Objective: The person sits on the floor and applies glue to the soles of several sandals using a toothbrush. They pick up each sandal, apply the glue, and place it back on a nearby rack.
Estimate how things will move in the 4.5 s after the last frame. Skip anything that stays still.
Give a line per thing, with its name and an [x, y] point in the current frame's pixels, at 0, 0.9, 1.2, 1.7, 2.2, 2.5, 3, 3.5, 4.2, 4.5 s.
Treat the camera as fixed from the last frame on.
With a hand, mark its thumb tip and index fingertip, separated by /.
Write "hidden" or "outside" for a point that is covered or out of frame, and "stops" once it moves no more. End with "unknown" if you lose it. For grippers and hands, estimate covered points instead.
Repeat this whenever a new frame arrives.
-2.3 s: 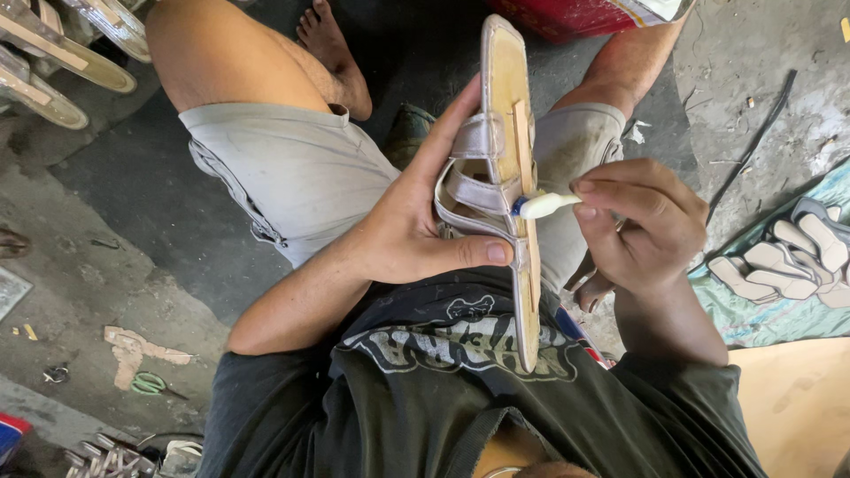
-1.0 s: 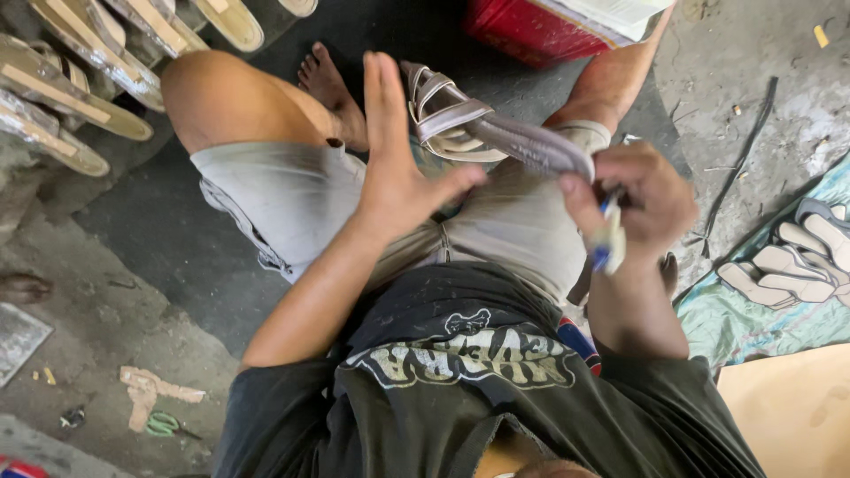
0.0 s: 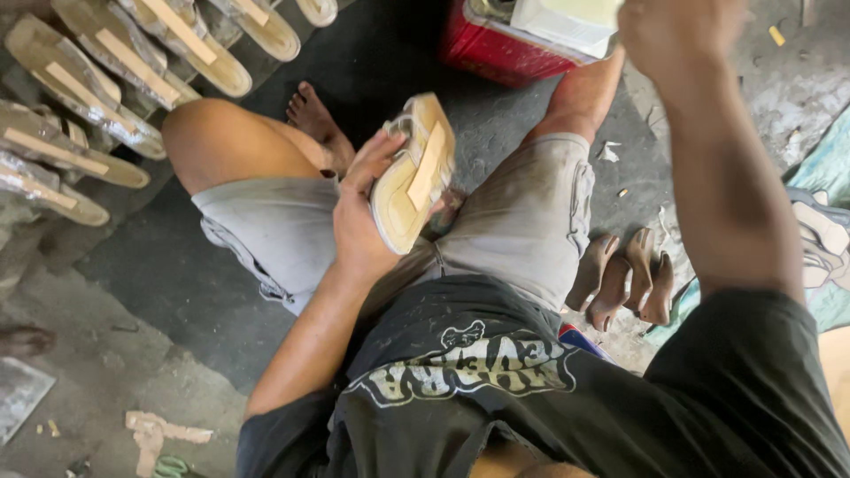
white and blue toothbrush: hidden [478, 222] [479, 248] [488, 243] [500, 198] [507, 198] [522, 150] [537, 142] [528, 185] [518, 206]
sandal with thin silver straps: [412, 173] [431, 179] [423, 171] [438, 178] [461, 207] [464, 207] [471, 224] [476, 222] [470, 224] [467, 212]
left hand: [442, 201]/[393, 159] [438, 207]/[421, 213] [436, 199]/[415, 197] [445, 212]/[422, 172] [473, 263]/[450, 179] [473, 273]/[450, 178] [455, 273]/[461, 190] [453, 269]/[467, 188] [450, 262]/[455, 180] [444, 254]/[446, 172]

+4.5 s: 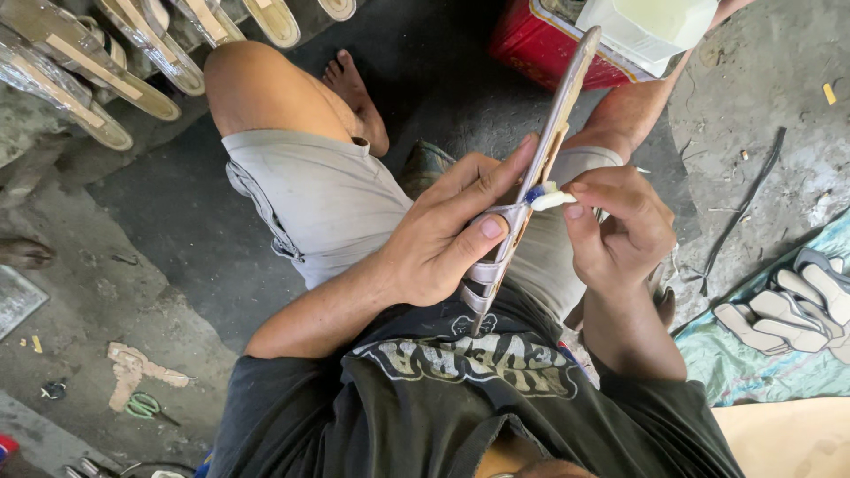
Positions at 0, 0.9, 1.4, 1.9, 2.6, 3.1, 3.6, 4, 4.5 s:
white and blue toothbrush: [568, 198] [542, 231] [689, 47] [628, 103] [548, 177] [550, 203] [544, 235] [596, 119] [724, 56]
sandal with thin silver straps: [531, 189] [517, 178] [478, 159] [475, 149] [509, 147] [505, 149] [496, 143] [454, 180] [508, 142]
left hand: [502, 226]/[515, 146] [492, 204]/[501, 130] [441, 135]/[476, 107] [435, 147]/[454, 112] [494, 199]/[488, 118] [491, 199]/[486, 117] [471, 180]/[469, 101] [514, 231]/[454, 126] [483, 306]/[490, 265]
right hand: [570, 195]/[582, 189] [551, 220]/[559, 214] [689, 91]/[690, 79] unknown

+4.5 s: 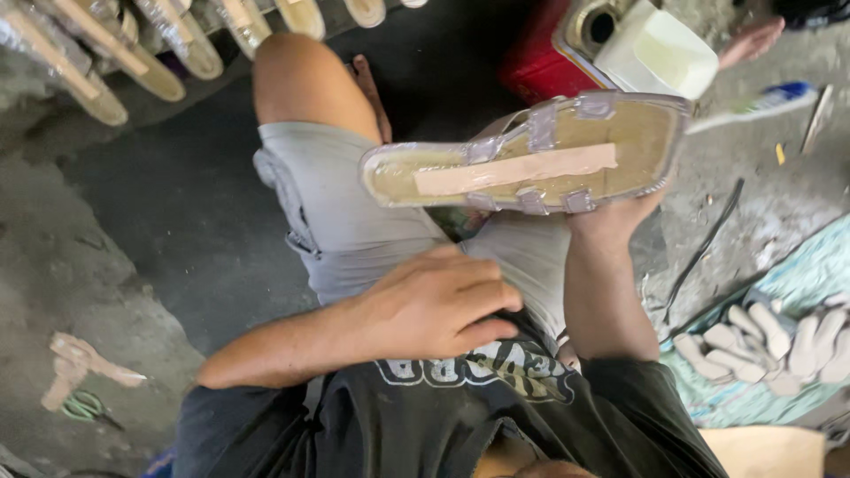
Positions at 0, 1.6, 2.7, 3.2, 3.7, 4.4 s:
white and blue toothbrush: [730, 114] [586, 76] [625, 107] [626, 112] [621, 108] [611, 119]
sandal with thin silver straps: [529, 159] hidden [63, 134] hidden hidden outside
right hand: [602, 142]/[644, 107] [532, 86]/[557, 94] [568, 115]/[590, 120] [569, 126]/[590, 134] [565, 120]/[581, 133] [560, 128]/[574, 135]

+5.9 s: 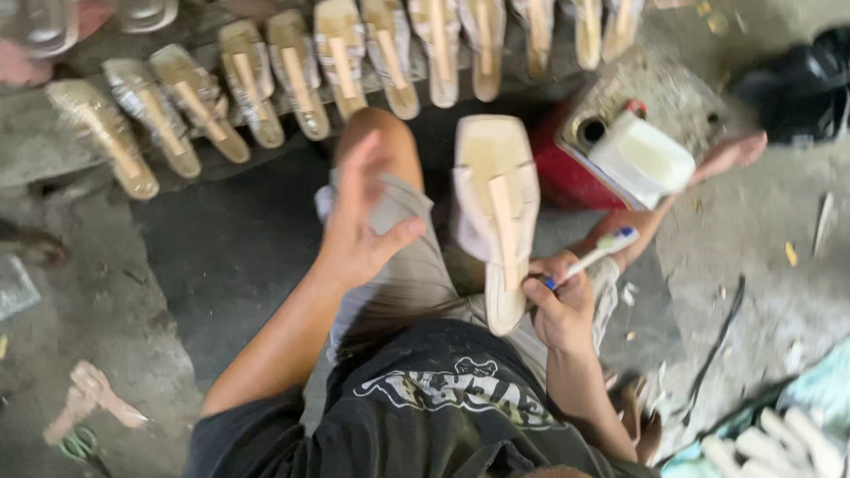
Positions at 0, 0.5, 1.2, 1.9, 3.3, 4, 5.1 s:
white and blue toothbrush: [584, 260] [675, 178] [679, 199] [582, 244] [585, 272] [591, 283] [605, 286]
sandal with wide pale lilac strap: [497, 215] [515, 228] [536, 199] [552, 205] [577, 226] [579, 244] [580, 298]
left hand: [420, 229]/[375, 144] [486, 193]/[511, 186] [538, 243]/[518, 177] [548, 265]/[552, 224] [561, 283]/[573, 225] [565, 300]/[567, 216] [563, 305]/[578, 231]
right hand: [526, 285]/[553, 279] [685, 197]/[694, 188] [693, 219]/[688, 208] [593, 257]/[602, 245] [592, 275]/[600, 270] [597, 281]/[605, 273] [617, 276]/[624, 275]

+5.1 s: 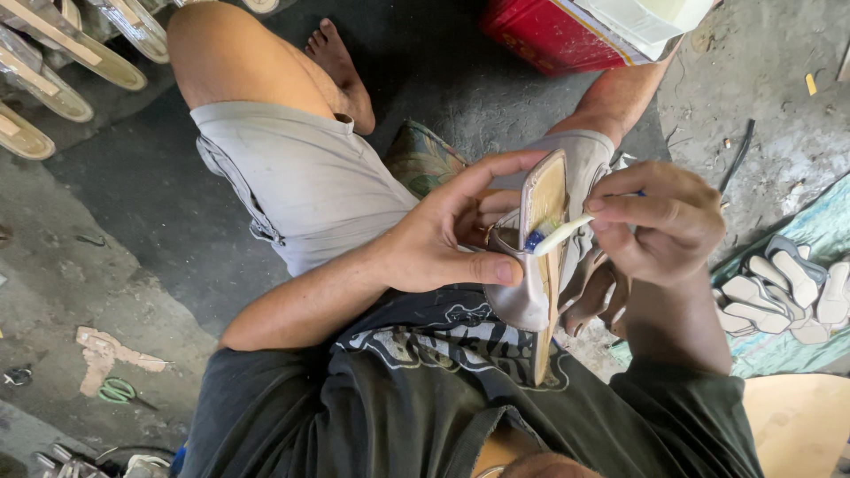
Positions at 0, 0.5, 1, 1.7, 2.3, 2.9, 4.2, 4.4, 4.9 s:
white and blue toothbrush: [578, 223] [730, 38] [646, 101] [540, 181] [548, 193] [575, 153] [551, 205] [547, 224] [628, 255]
sandal with wide pale lilac strap: [537, 259] [478, 214] [465, 180] [502, 182] [512, 216] [517, 234] [476, 143] [473, 139] [496, 119]
left hand: [512, 277]/[535, 161] [452, 174]/[466, 133] [445, 168]/[441, 107] [494, 204]/[472, 101] [498, 236]/[495, 133] [501, 253]/[513, 150] [485, 176]/[427, 86] [475, 165]/[411, 71] [480, 156]/[418, 46]
right hand: [593, 207]/[601, 206] [713, 49]/[717, 38] unknown

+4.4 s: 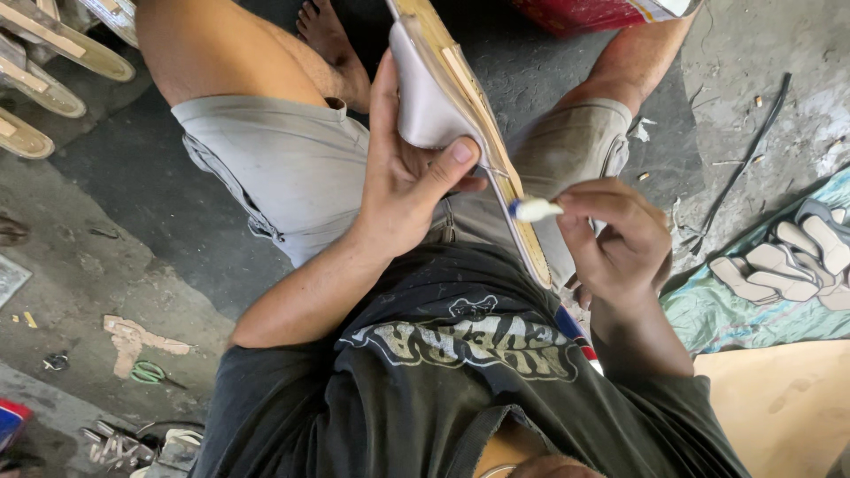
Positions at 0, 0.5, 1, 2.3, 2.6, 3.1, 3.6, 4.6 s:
white and blue toothbrush: [550, 208] [638, 240] [694, 103] [524, 188] [519, 179] [518, 222] [557, 168] [605, 93]
sandal with wide pale lilac strap: [465, 119] [491, 95] [526, 107] [464, 119] [470, 124] [463, 114] [502, 161] [523, 187]
left hand: [467, 149]/[394, 46] [474, 138]/[398, 17] [496, 179]/[475, 77] [475, 157]/[445, 161] [472, 159]/[458, 166] [466, 143]/[453, 130] [496, 202]/[492, 133] [492, 239]/[517, 142]
right hand: [563, 207]/[571, 202] [580, 193]/[610, 187] [675, 129]/[679, 109] [546, 196]/[539, 179] [535, 186]/[535, 175] [529, 224]/[534, 217] [562, 183]/[569, 172] [611, 120]/[622, 106]

